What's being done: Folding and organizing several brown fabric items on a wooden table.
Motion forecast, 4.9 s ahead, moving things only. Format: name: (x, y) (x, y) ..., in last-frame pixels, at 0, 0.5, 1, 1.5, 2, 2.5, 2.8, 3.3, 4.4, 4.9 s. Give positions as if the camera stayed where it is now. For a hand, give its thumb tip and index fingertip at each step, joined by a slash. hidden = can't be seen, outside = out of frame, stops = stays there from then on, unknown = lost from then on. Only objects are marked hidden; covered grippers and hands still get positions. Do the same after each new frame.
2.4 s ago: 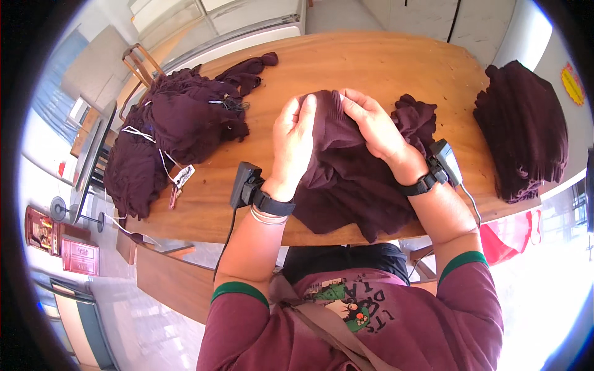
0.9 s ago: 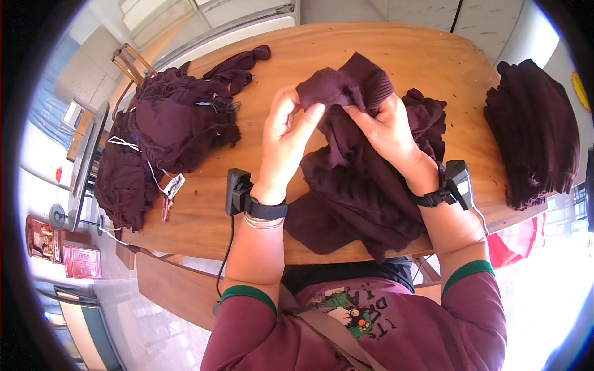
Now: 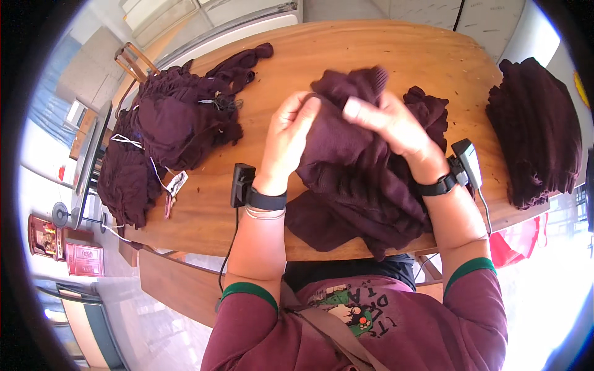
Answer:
dark maroon knit garment: (362, 167) (369, 161) (366, 179) (367, 174) (377, 161) (377, 156) (369, 161) (363, 178) (363, 165) (364, 161)
left hand: (316, 105)/(321, 102) (329, 121)/(331, 120) (324, 114)/(323, 108) (314, 121)/(320, 107) (336, 165)/(345, 137) (323, 128)/(323, 100) (321, 106)/(321, 102) (320, 106)/(321, 106) (287, 87)/(302, 94) (285, 89)/(294, 92)
right hand: (345, 115)/(334, 97) (370, 86)/(358, 79) (339, 149)/(325, 118) (344, 133)/(334, 111) (368, 100)/(358, 87) (369, 100)/(358, 77) (346, 130)/(335, 104) (350, 169)/(333, 146) (350, 129)/(345, 115) (359, 127)/(357, 120)

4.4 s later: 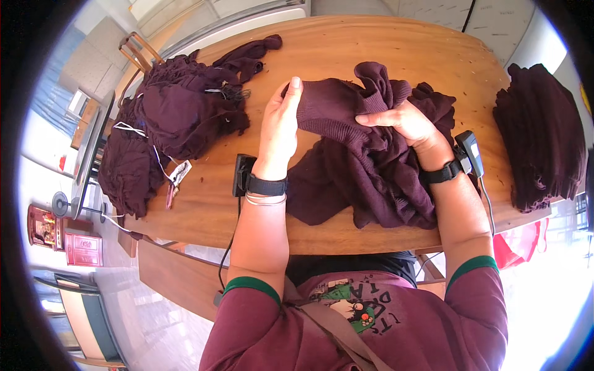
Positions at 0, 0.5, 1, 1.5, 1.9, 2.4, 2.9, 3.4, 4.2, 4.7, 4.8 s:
dark maroon knit garment: (369, 160) (371, 155) (397, 132) (396, 99) (378, 142) (355, 163) (361, 175) (343, 163) (353, 165) (353, 148) (360, 167)
left hand: (294, 78)/(310, 86) (292, 80)/(300, 84) (393, 191)/(385, 160) (160, 111)/(161, 97) (141, 135)/(141, 124) (300, 166)/(300, 151) (327, 160)/(324, 135) (284, 85)/(282, 66) (315, 137)/(304, 98) (376, 183)/(379, 173) (335, 134)/(327, 124)
right hand: (358, 123)/(352, 109) (367, 121)/(365, 114) (393, 69)/(396, 54) unknown

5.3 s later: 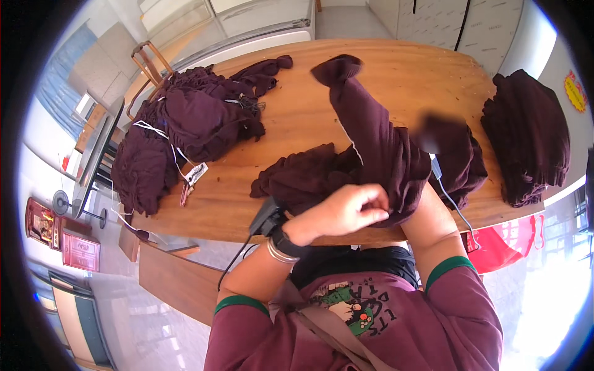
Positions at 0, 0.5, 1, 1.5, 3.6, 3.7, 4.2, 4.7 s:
dark maroon knit garment: (371, 162) (375, 163) (376, 141) (352, 161) (366, 149) stops
left hand: (380, 214)/(378, 206) (352, 179)/(355, 172) (366, 183)/(377, 157) (239, 143)/(239, 132) (334, 154)/(332, 146) (340, 157)/(336, 147) unknown
right hand: (337, 117)/(324, 111) (334, 91)/(325, 81) (331, 121)/(328, 118) (417, 165)/(401, 144) (399, 230)/(401, 221) (396, 196)/(400, 189) (410, 152)/(416, 149) (409, 163)/(416, 158)

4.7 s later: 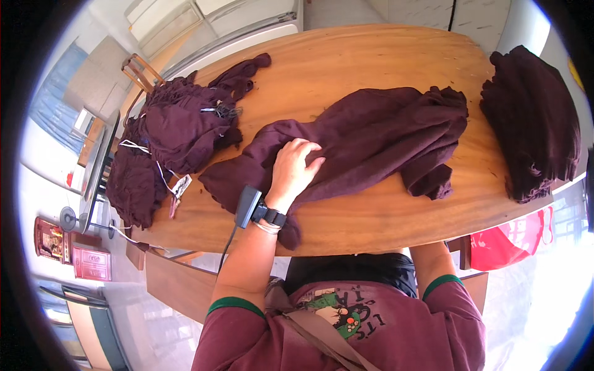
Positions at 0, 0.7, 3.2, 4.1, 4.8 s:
dark maroon knit garment: (351, 147) (352, 140) (350, 140) (333, 141) (329, 141)
left hand: (319, 161)/(315, 151) (298, 140)/(296, 139) (274, 146)/(273, 141) (352, 164)/(367, 164) (357, 198)/(357, 176)
right hand: (404, 155)/(412, 149) (383, 268)/(385, 251) (438, 169)/(438, 165) (375, 186)/(382, 173) (376, 164)/(370, 166)

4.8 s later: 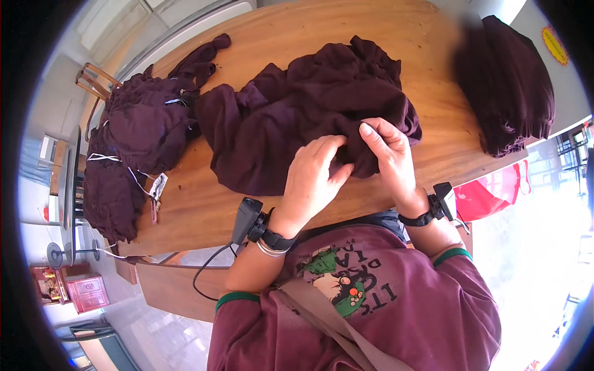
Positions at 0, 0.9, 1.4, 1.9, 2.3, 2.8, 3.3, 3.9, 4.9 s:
dark maroon knit garment: (306, 113) (304, 112) (305, 113) (304, 120) (305, 120) (307, 94) (304, 122) (297, 119) (290, 114)
left hand: (343, 166)/(341, 145) (342, 165)/(335, 155) (283, 128)/(293, 126) (341, 195)/(342, 191) (254, 158)/(241, 139) (197, 164)/(192, 157) (244, 158)/(235, 146) (215, 139)/(198, 130) (255, 159)/(251, 141)
right hand: (359, 131)/(353, 133) (358, 142)/(351, 126) (343, 172)/(338, 151) (382, 166)/(369, 153) (385, 127)/(379, 104) (430, 79)/(428, 70) (376, 117)/(369, 100) (383, 85)/(384, 79) (380, 88)/(381, 85)

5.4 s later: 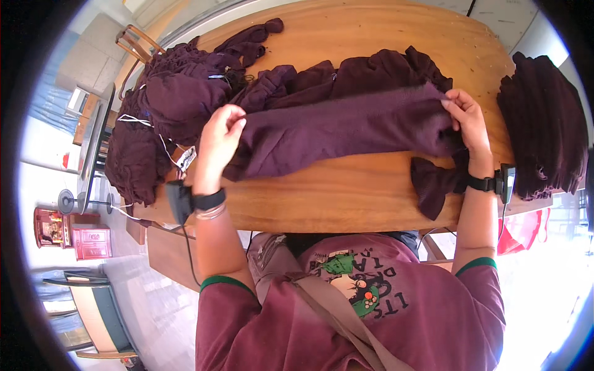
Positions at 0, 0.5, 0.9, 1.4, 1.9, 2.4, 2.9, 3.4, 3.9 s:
left hand: (245, 127)/(243, 119) (305, 140)/(298, 131) (301, 141)/(293, 132) (290, 142)/(289, 140) (290, 144)/(289, 140) (279, 129)/(276, 125) (298, 155)/(287, 147) (301, 117)/(299, 116) (333, 135)/(326, 122)
right hand: (439, 109)/(438, 105) (417, 121)/(419, 117) (404, 132)/(406, 127) (398, 113)/(397, 108) (397, 129)/(397, 124) (404, 107)/(404, 101) (397, 132)/(404, 126) (380, 106)/(381, 103) (343, 134)/(338, 119)

